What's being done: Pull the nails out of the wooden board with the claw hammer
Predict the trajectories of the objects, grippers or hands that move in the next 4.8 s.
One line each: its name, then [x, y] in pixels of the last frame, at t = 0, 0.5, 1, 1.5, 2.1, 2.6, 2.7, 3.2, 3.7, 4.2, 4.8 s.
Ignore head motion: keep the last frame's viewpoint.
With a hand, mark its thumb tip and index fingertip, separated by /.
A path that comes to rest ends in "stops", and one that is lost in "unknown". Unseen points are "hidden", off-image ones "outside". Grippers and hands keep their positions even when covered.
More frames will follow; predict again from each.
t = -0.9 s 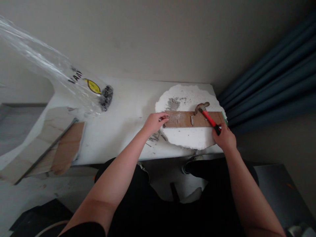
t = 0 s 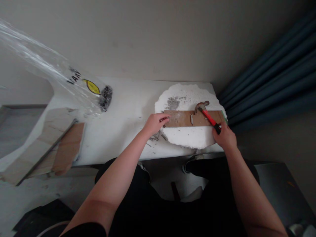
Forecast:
claw hammer with red and black handle: [208, 116] [210, 115] [225, 116] [213, 120] [183, 121] [181, 123] [185, 120] [182, 123] [184, 122] [187, 123] [183, 128]
left hand: [169, 119]/[171, 117] [168, 121]/[168, 119] [167, 120]/[167, 119] [168, 121]/[168, 120] [169, 121]/[165, 114] [168, 121]/[165, 114] [168, 122]/[165, 114] [168, 122]/[165, 113] [167, 122]/[165, 113] [166, 122]/[164, 112] [154, 118]/[156, 113]
right hand: [214, 129]/[218, 125] [218, 127]/[221, 124] [226, 135]/[218, 133] [217, 137]/[211, 138] [194, 140]/[195, 145] [194, 141]/[195, 147] [195, 140]/[195, 146] [195, 141]/[195, 146] [194, 142]/[193, 147] [193, 144]/[191, 146] [189, 145]/[188, 147]

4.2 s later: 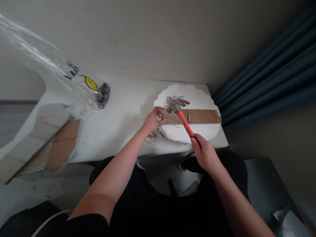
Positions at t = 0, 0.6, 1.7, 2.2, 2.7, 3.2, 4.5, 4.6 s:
claw hammer with red and black handle: [184, 120] [180, 125] [193, 126] [193, 126] [193, 126] [193, 127] [193, 125] [193, 124]
small metal nail: hidden hidden hidden hidden [155, 114] [162, 115] [167, 116] [167, 117]
left hand: [164, 120]/[162, 111] [152, 116]/[154, 111] [147, 130]/[146, 126] [147, 123]/[148, 124] [155, 117]/[155, 116] [162, 117]/[163, 116] [168, 119]/[168, 118] [167, 119]/[167, 116]
right hand: [190, 139]/[188, 141] [187, 141]/[185, 143] [199, 140]/[199, 144] stops

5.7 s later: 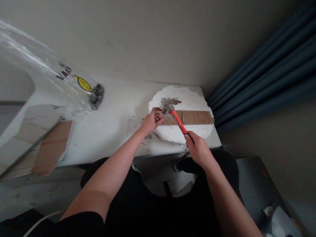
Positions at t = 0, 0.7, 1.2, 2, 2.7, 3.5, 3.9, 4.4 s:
claw hammer with red and black handle: [178, 120] [177, 122] [180, 120] [176, 124] [175, 126] [198, 124] stops
left hand: [163, 120]/[161, 111] [162, 120]/[162, 111] [163, 121]/[162, 112] [155, 119]/[160, 113] [154, 120]/[160, 112] [142, 125]/[141, 125] [143, 132]/[144, 131] [151, 119]/[151, 118]
right hand: [186, 135]/[184, 139] [185, 139]/[182, 141] [186, 139]/[183, 140] [184, 139]/[182, 140] [182, 140]/[180, 141] [202, 137]/[201, 140] stops

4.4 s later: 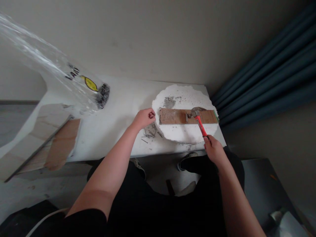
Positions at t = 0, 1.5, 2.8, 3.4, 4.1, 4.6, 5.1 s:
claw hammer with red and black handle: [200, 124] [200, 124] [194, 121] [181, 118] [180, 119] [179, 121] [178, 121]
small metal nail: [154, 115] [166, 116] stops
left hand: [154, 118]/[154, 117] [166, 118]/[166, 118] stops
right hand: [204, 138]/[204, 142] [204, 138]/[203, 142] [201, 140]/[197, 142] [188, 136]/[186, 138] stops

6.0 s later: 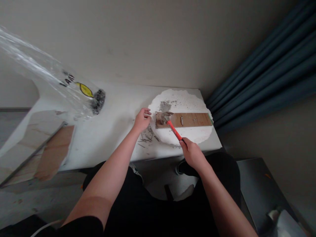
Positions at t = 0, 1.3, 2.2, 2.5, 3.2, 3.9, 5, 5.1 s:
claw hammer with red and black handle: [173, 129] [189, 130] [189, 130] [189, 130] [189, 130] [189, 130] [180, 122] [180, 121]
small metal nail: hidden hidden [154, 117] [160, 117] [165, 120] stops
left hand: [149, 118]/[150, 111] [144, 136]/[143, 132] [156, 118]/[153, 115] [161, 118]/[162, 117] [165, 121]/[166, 121] [165, 121]/[166, 122] [166, 123]/[163, 113] [166, 123]/[163, 113]
right hand: [182, 142]/[180, 144] [195, 143]/[193, 143] [194, 144]/[193, 145] [194, 144]/[192, 145] [194, 144]/[192, 145] [194, 144]/[192, 144] [188, 137]/[186, 141] [187, 137]/[186, 141]

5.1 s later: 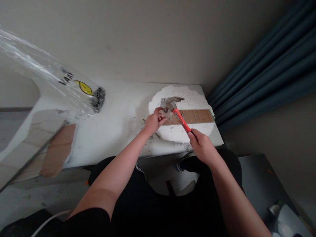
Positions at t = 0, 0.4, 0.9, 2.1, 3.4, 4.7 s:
claw hammer with red and black handle: [180, 118] [179, 121] [176, 123] [177, 126] [180, 128] [191, 130]
left hand: [166, 120]/[163, 111] [165, 121]/[163, 111] [165, 121]/[163, 112] [154, 118]/[155, 110] [160, 121]/[159, 121] [149, 137]/[150, 135]
right hand: [187, 134]/[186, 139] [187, 135]/[185, 139] [185, 138]/[183, 139] [183, 141]/[181, 142] [187, 142]/[184, 143] [199, 145]/[196, 145]

